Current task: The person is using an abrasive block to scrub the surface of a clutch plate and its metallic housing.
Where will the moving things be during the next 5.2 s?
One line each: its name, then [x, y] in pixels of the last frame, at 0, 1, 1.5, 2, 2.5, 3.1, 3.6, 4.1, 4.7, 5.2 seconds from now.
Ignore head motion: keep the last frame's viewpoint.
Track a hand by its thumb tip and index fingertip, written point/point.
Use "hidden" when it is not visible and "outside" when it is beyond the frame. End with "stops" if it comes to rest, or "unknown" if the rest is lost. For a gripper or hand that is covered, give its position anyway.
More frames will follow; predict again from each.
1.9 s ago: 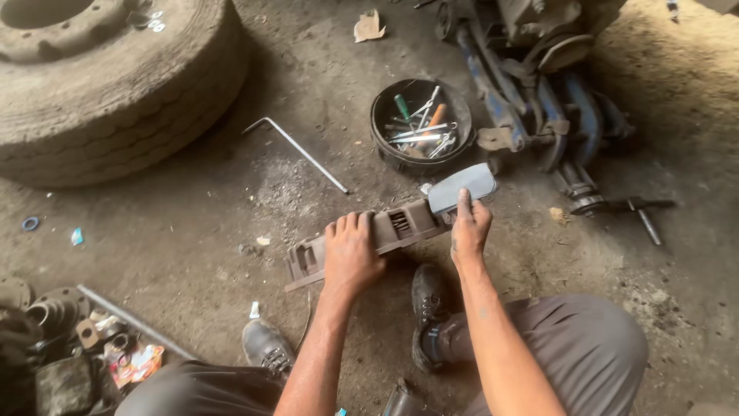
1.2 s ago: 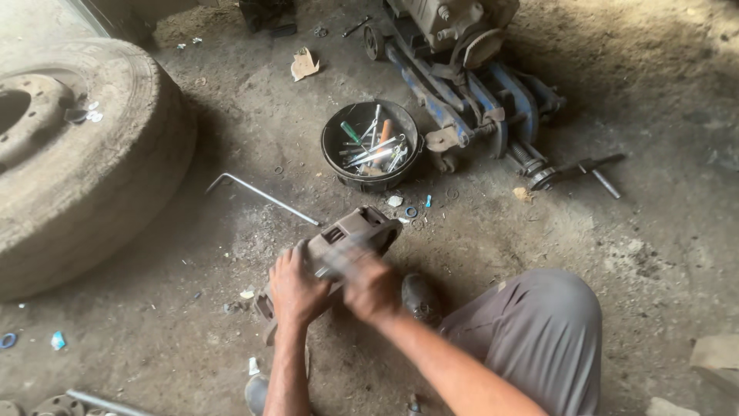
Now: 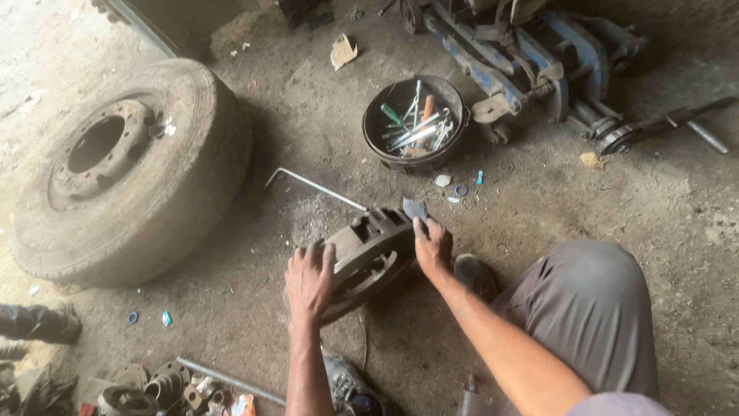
metal clutch pressure plate: [360, 263] [362, 257] [369, 258] [351, 264] [344, 270] [349, 269] [345, 266] [352, 247] [356, 242] [357, 234]
grey abrasive block: [416, 211] [389, 237] [439, 217] [378, 240] [435, 218] [445, 254] [399, 288] [378, 290] [381, 281] [384, 274]
left hand: [331, 248]/[318, 242] [334, 242]/[323, 258] [338, 249]/[331, 258] [331, 243]/[318, 245] [333, 244]/[324, 252] [358, 261]/[326, 225] [368, 272]/[337, 227] [371, 239]/[346, 207] [366, 254]/[345, 212] [354, 259]/[334, 221]
right hand: [416, 217]/[419, 229] [395, 231]/[389, 231] [440, 222]/[433, 226] [374, 240]/[371, 230] [435, 229]/[431, 238] [451, 253]/[451, 254] [398, 298]/[402, 279] [384, 297]/[374, 285] [370, 306]/[369, 304] [391, 282]/[379, 273]

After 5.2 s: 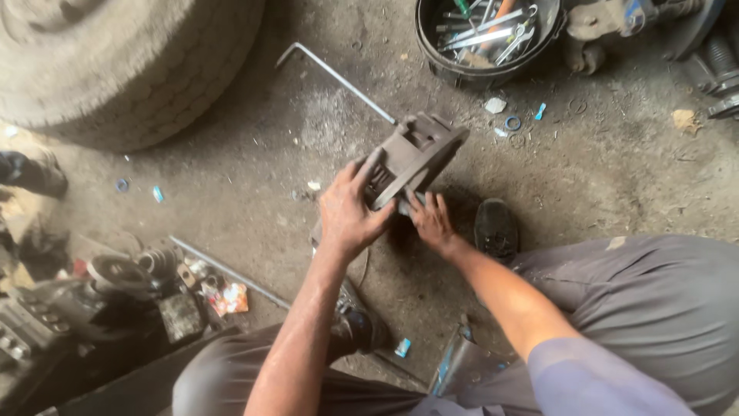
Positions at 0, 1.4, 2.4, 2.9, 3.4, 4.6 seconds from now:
metal clutch pressure plate: [402, 171] [385, 171] [388, 174] [388, 170] [388, 168] [398, 179]
grey abrasive block: [411, 203] [404, 209] [387, 238] [386, 237] [411, 200] hidden
left hand: [391, 202]/[374, 146] [385, 205]/[368, 161] stops
right hand: [417, 213]/[406, 201] [403, 211]/[410, 199] [395, 237]/[392, 233] [382, 238]/[380, 237] [421, 204]/[425, 197] [372, 234]/[374, 245]

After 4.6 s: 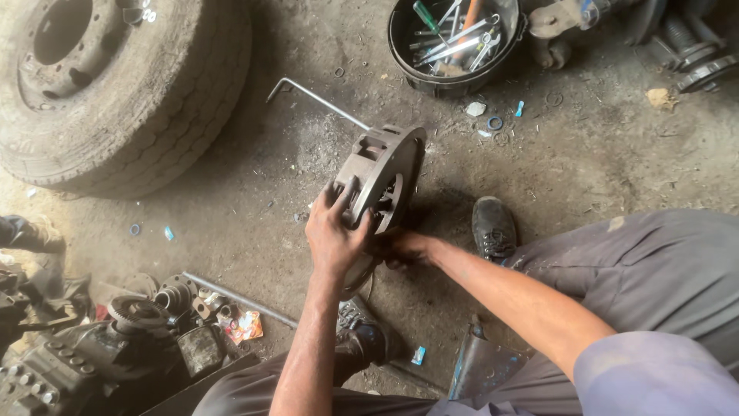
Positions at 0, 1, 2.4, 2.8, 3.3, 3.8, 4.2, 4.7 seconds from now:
metal clutch pressure plate: [378, 194] [368, 184] [361, 206] [391, 191] [437, 197] [410, 213] [396, 217] [394, 206]
grey abrasive block: hidden [396, 236] [501, 138] [462, 101] [465, 107] [440, 120] [432, 131] [432, 125]
left hand: [369, 213]/[351, 179] [371, 209]/[354, 175] [376, 220]/[368, 184] [395, 215]/[392, 183] [452, 218]/[448, 167] [436, 225]/[430, 179] [427, 227]/[413, 188] [398, 250]/[370, 180]
right hand: [366, 249]/[370, 259] [408, 240]/[397, 227] [495, 154]/[492, 156] [455, 98]/[464, 109] [463, 109]/[440, 117] [431, 127]/[436, 155] [420, 141]/[420, 153] [419, 133]/[414, 154]

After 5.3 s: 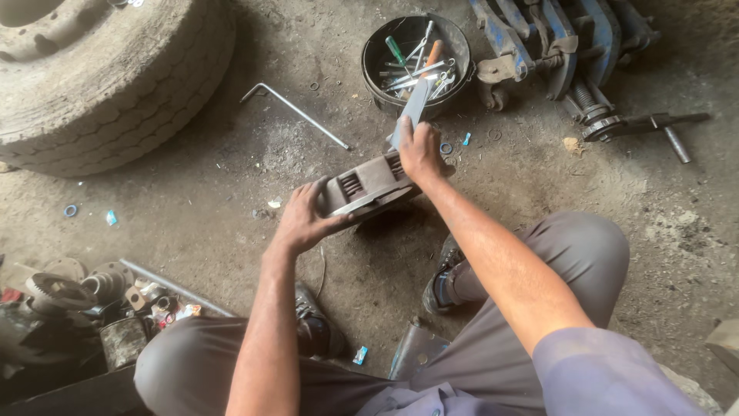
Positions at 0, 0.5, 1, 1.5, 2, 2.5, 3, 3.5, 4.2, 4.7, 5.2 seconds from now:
metal clutch pressure plate: [364, 194] [394, 174] [411, 178] [400, 173] [403, 160] [406, 155] [410, 161] stops
grey abrasive block: [412, 112] [468, 105] [558, 174] [425, 218] [425, 201] [420, 205] [414, 209] [405, 213] [417, 206] [430, 199] [420, 201]
left hand: [354, 225]/[325, 181] [401, 192]/[374, 150] [432, 178]/[401, 140] [420, 173]/[385, 142] [422, 171]/[385, 137] [420, 176]/[387, 132] [423, 171]/[390, 138] stops
right hand: [407, 116]/[399, 135] [461, 107]/[461, 123] [546, 176]/[555, 174] [431, 231]/[424, 211] [431, 213]/[425, 192] [394, 245]/[392, 237] [405, 211]/[410, 212] [410, 225]/[401, 207] [422, 212]/[416, 200] [439, 211]/[433, 193] [429, 201]/[422, 191]

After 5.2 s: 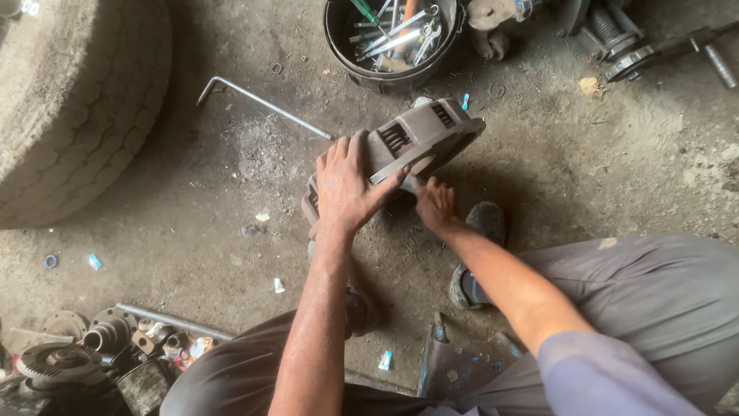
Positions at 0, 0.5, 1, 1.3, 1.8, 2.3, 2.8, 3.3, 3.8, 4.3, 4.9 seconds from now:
metal clutch pressure plate: [395, 158] [393, 163] [386, 174] [379, 175] [375, 174] [377, 168] [378, 168] [378, 170] stops
grey abrasive block: [412, 184] [390, 213] [420, 202] [425, 195] [432, 165] [420, 196] [422, 194] [424, 193] [426, 191] [429, 186] [433, 179]
right hand: [423, 183]/[413, 172] [392, 220]/[388, 210] [421, 205]/[424, 203] [424, 202]/[433, 189] [447, 179]/[423, 163] [421, 203]/[416, 193] [413, 199]/[414, 193] [418, 197]/[420, 194] [431, 198]/[426, 178] [426, 187]/[425, 178] [438, 187]/[433, 176]

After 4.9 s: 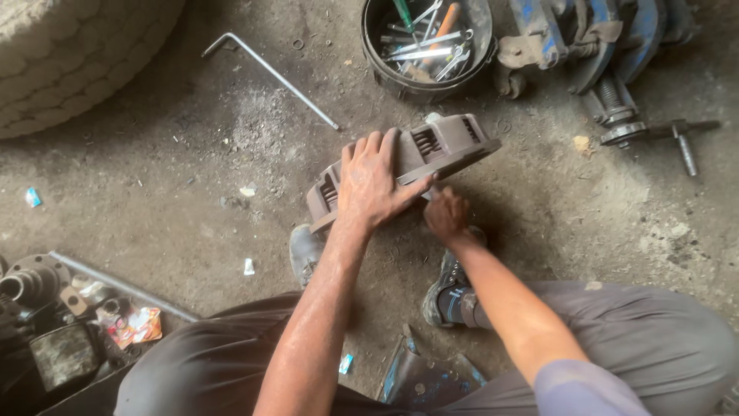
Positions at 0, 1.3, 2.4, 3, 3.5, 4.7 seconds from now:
metal clutch pressure plate: [404, 165] [405, 163] [435, 161] [428, 162] [427, 162] [432, 157]
grey abrasive block: [431, 192] [442, 181] [364, 206] [365, 207] hidden [397, 220]
left hand: [434, 179]/[391, 129] [434, 178]/[393, 126] [425, 173]/[386, 123] stops
right hand: [434, 200]/[432, 189] [444, 188]/[446, 180] [370, 205]/[365, 209] [370, 212]/[356, 198] [358, 205]/[346, 202] [389, 192]/[385, 183]

